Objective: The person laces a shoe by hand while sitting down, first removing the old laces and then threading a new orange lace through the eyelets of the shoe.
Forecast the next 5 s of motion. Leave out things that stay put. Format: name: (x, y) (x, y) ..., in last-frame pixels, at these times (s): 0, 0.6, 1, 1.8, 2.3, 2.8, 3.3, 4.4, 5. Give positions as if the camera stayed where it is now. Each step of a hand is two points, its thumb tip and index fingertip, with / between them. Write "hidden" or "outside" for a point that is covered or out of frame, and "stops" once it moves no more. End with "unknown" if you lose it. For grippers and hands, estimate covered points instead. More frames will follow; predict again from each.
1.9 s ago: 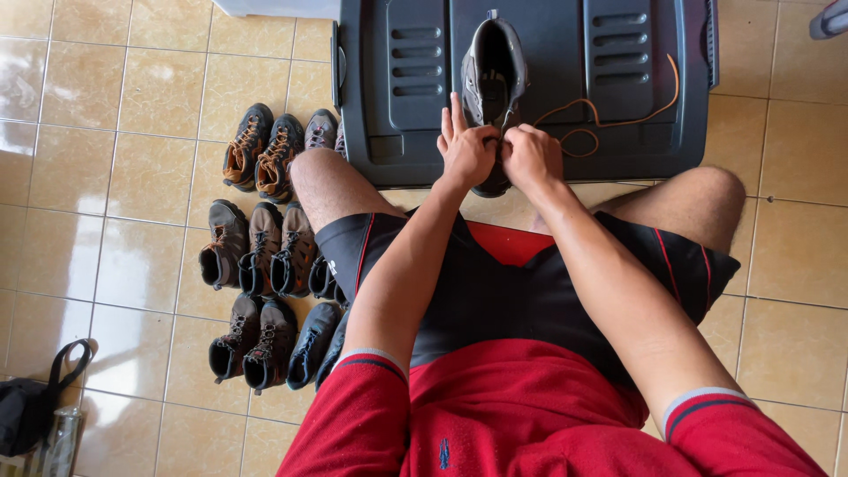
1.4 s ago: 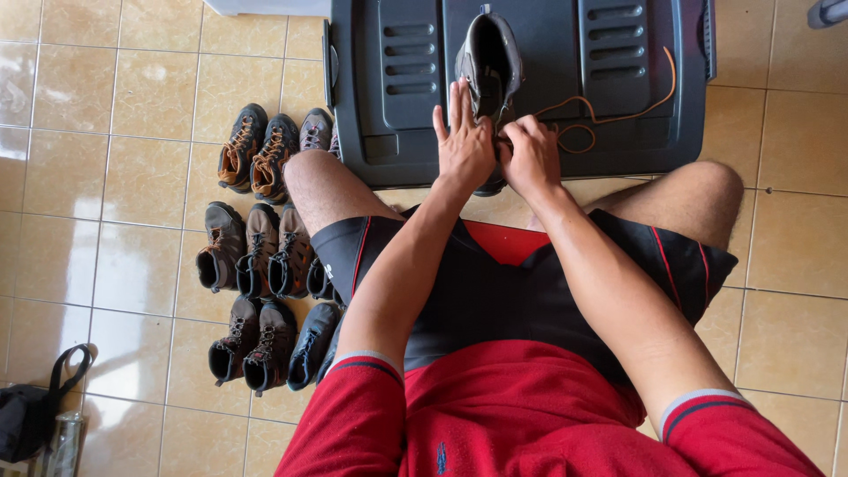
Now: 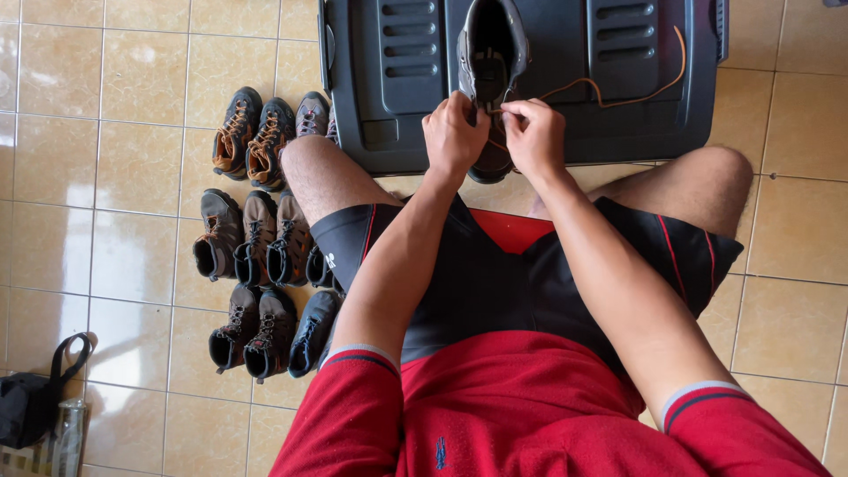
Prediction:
orange shoelace: (563, 90) (559, 90) (559, 89) (497, 115) (500, 119) (508, 113) (495, 122) stops
left hand: (483, 112)/(468, 111) (481, 120)/(473, 109) (473, 121)/(474, 109) (175, 58)/(177, 54) (474, 124)/(465, 103) (457, 109)/(451, 115) (463, 114)/(450, 119) (477, 136)/(475, 124) (469, 124)/(463, 109)
right hand: (505, 111)/(500, 104) (486, 110)/(478, 111) (484, 111)/(474, 109) (535, 113)/(526, 93) (518, 116)/(519, 113) (628, 66)/(625, 66) (505, 120)/(509, 105) (491, 129)/(494, 126) (506, 120)/(506, 110)

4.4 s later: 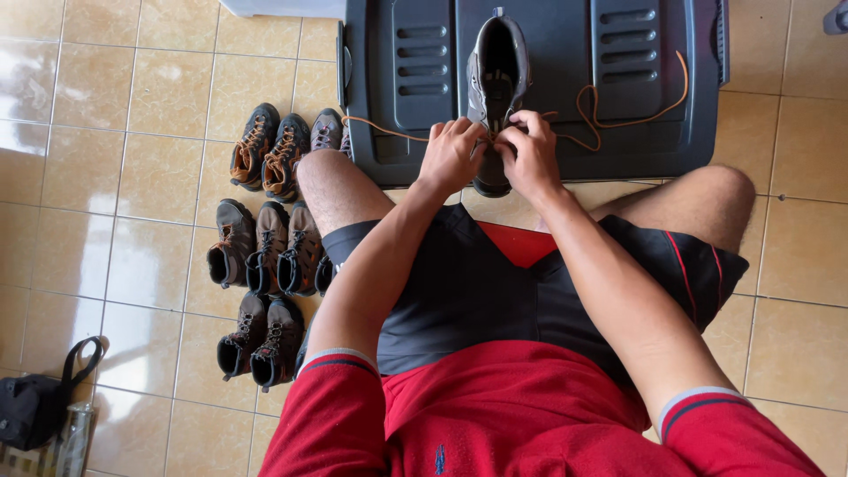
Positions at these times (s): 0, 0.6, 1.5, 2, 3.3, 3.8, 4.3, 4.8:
grey hiking boot: (497, 101) (496, 104) (504, 94) outside outside outside outside outside
orange shoelace: (510, 134) (508, 137) (508, 126) (510, 7) (523, 127) (541, 37) (512, 97) (519, 98)
left hand: (485, 150)/(483, 139) (477, 139)/(471, 125) (487, 120)/(488, 121) (485, 5)/(489, 11) (509, 237)/(520, 249) (481, 78)/(484, 86) (487, 39)/(472, 4) (495, 38)/outside
right hand: (497, 144)/(500, 141) (512, 136)/(513, 127) (521, 118)/(516, 117) (532, 9)/(530, 8) (554, 261)/(551, 270) outside (491, 3)/(494, 11) (483, 12)/(483, 17)

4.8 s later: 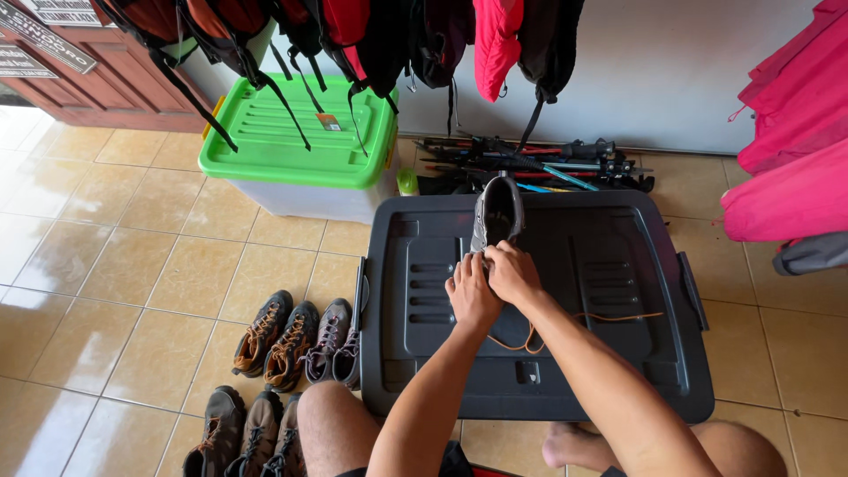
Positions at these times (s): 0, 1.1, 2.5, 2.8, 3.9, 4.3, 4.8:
orange shoelace: (525, 338) (522, 307) (505, 271) (519, 338) (499, 270) (484, 270) (496, 269)
left hand: (500, 287)/(480, 252) (487, 269)/(476, 264) (453, 353)/(463, 363) outside (427, 289)/(410, 283) (490, 288)/(463, 261) (493, 290)/(463, 263)
right hand: (489, 263)/(488, 265) (506, 284)/(522, 260) (531, 307)/(532, 300) (566, 462)/outside (525, 294)/(520, 279) (486, 269)/(490, 265) (514, 268)/(512, 271)

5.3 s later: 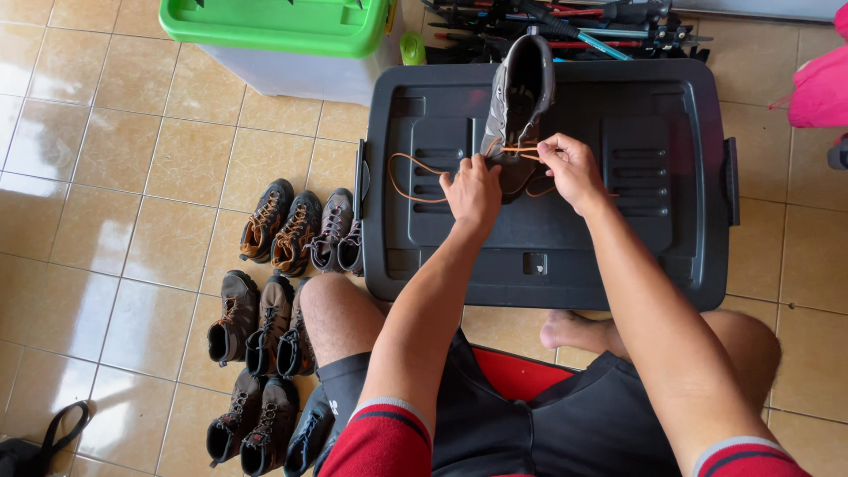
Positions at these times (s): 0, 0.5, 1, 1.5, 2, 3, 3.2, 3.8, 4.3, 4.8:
orange shoelace: (517, 152) (518, 153) (528, 160) (561, 346) outside (558, 270) (539, 178) (513, 162) (515, 164) (526, 151)
left hand: (499, 169)/(482, 167) (462, 117)/(460, 125) (486, 229)/(494, 239) (560, 453)/(568, 468) outside (451, 234)/(448, 247) (474, 213)/(457, 199) (511, 180)/(494, 149) stops
right hand: (540, 145)/(537, 152) (535, 170)/(544, 143) (563, 214)/(561, 229) (569, 446)/(571, 473) outside (605, 295)/(603, 293) (556, 202)/(548, 190) (521, 154)/(522, 152) (526, 158)/(524, 145) (559, 140)/(556, 140)

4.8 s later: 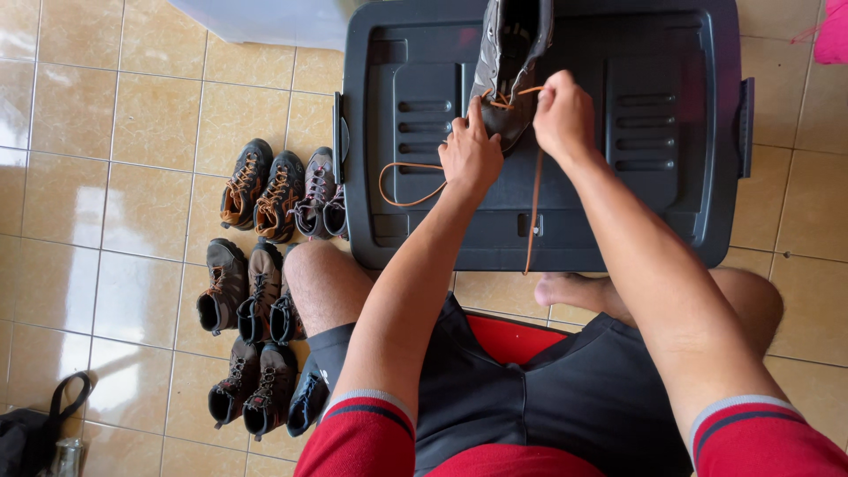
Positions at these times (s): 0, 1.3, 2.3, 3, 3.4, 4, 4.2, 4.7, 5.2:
grey hiking boot: (509, 66) hidden (491, 78) (491, 78) (508, 66) (516, 154) (513, 154) (511, 158) (510, 161)
orange shoelace: (514, 106) (547, 421) (542, 379) (521, 134) (509, 121) (532, 238) (532, 222) (545, 194) (542, 196)
left hand: (497, 138)/(477, 99) outside outside (414, 261)/(432, 237) (420, 253)/(426, 243) (499, 221)/(504, 219) (514, 203)/(518, 198) (540, 197)/(537, 194) (535, 200)/(530, 201)
right hand: (551, 92)/(547, 92) outside (545, 410)/(546, 366) (508, 158)/(521, 154) (502, 134)/(511, 145) (543, 227)/(558, 227) (522, 202)/(544, 191) (540, 193)/(542, 184) (539, 193)/(542, 180)

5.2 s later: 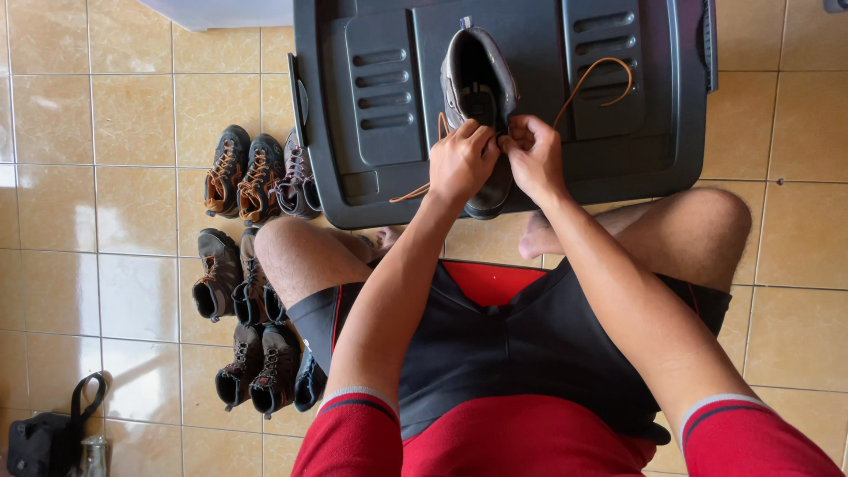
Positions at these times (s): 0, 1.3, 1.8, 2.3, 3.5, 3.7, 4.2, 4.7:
orange shoelace: (504, 138) (504, 141) (504, 143) (502, 142) (506, 142) (506, 139) (542, 118) (565, 124)
left hand: (493, 139)/(489, 142) (496, 141)/(488, 141) (495, 139)/(487, 140) (490, 138)/(483, 140) (493, 135)/(499, 137) (491, 140)/(495, 147) (486, 148)/(494, 131) (469, 145)/(482, 126)
right hand: (503, 136)/(504, 123) (507, 139)/(503, 128) (505, 140)/(499, 128) (501, 137)/(496, 125) (515, 131)/(504, 133) (508, 136)/(504, 133) (647, 87)/(659, 76) (496, 135)/(497, 127)

